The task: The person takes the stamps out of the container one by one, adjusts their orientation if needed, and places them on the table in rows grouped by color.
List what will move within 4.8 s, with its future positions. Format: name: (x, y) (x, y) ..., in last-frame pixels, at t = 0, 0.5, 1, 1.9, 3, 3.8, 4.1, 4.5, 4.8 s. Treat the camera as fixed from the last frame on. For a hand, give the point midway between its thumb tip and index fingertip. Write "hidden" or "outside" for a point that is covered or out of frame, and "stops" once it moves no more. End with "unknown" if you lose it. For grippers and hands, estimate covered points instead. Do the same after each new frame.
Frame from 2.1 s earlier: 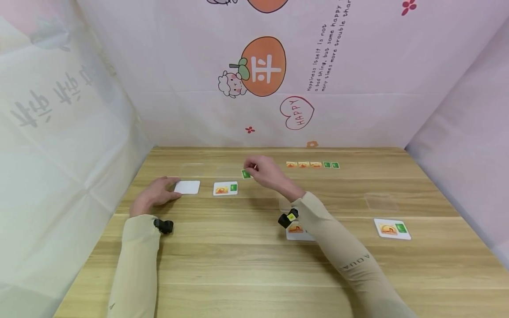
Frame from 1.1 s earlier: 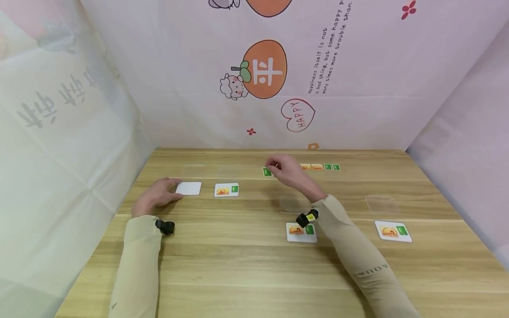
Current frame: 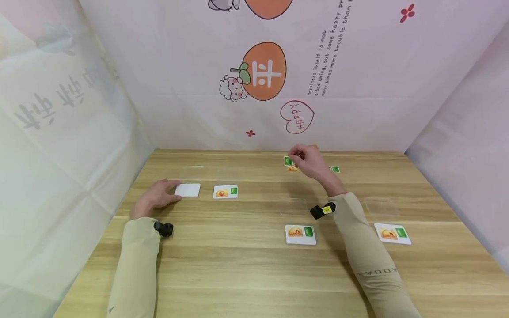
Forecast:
small green stamp: (289, 162) (300, 158) (303, 158) (316, 155) (327, 156) (334, 159) (338, 163) (339, 166) (342, 168)
right hand: (294, 156) (305, 154) (309, 153) (323, 151) (333, 152) (342, 156) (345, 159) (345, 162) (349, 164)

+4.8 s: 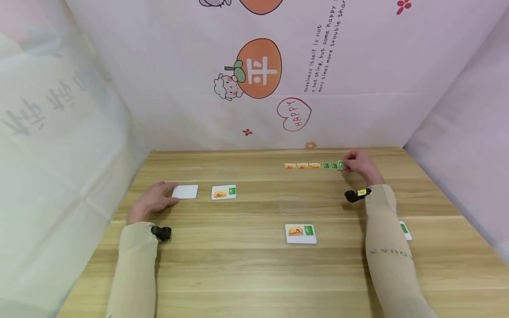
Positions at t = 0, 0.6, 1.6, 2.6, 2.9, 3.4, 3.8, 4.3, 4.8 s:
left hand: (183, 191) (182, 190) (183, 190) (182, 188) (182, 187) (188, 181) (197, 177) (209, 177) (221, 179)
right hand: (348, 161) (351, 164) (350, 163) (351, 161) (351, 161) (346, 159) (339, 158) (330, 159) (314, 161)

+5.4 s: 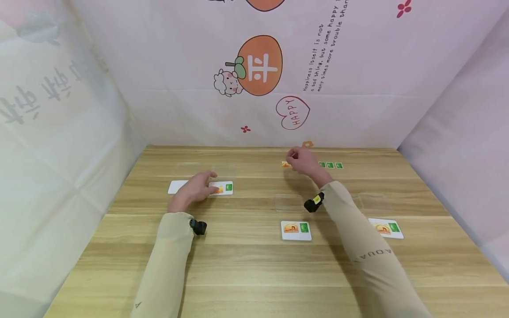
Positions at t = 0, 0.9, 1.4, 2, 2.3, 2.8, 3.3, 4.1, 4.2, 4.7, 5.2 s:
right hand: (292, 159) (258, 168) (242, 178) (232, 184) (228, 185) (225, 188) (225, 188) (227, 187) (228, 187) stops

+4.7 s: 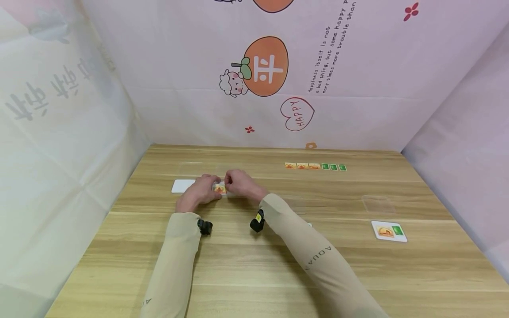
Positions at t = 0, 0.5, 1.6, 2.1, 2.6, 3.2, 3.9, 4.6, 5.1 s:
small orange stamp: (220, 188) (223, 186) (239, 183) (245, 181) (249, 180) (256, 177) (262, 175) (267, 172) (270, 170)
right hand: (232, 186) (234, 184) (250, 180) (256, 178) (261, 177) (267, 174) (274, 173) (278, 170) (282, 168)

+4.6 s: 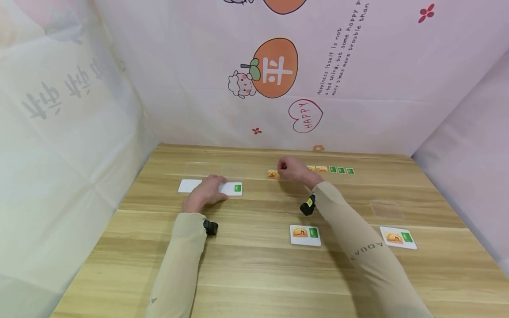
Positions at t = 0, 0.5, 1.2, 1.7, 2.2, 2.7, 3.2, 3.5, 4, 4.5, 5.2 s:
small orange stamp: (274, 174) (277, 172) (284, 169) stops
right hand: (285, 172) (289, 170) (294, 167) (295, 165) (297, 166) (295, 165) (293, 165) stops

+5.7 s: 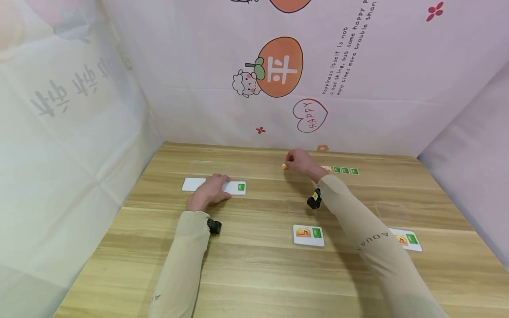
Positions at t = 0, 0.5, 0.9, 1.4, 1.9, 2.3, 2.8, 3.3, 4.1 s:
right hand: (292, 164) (286, 169) (282, 170) (274, 172) (265, 176) (260, 178) (254, 181) (251, 183) (247, 186)

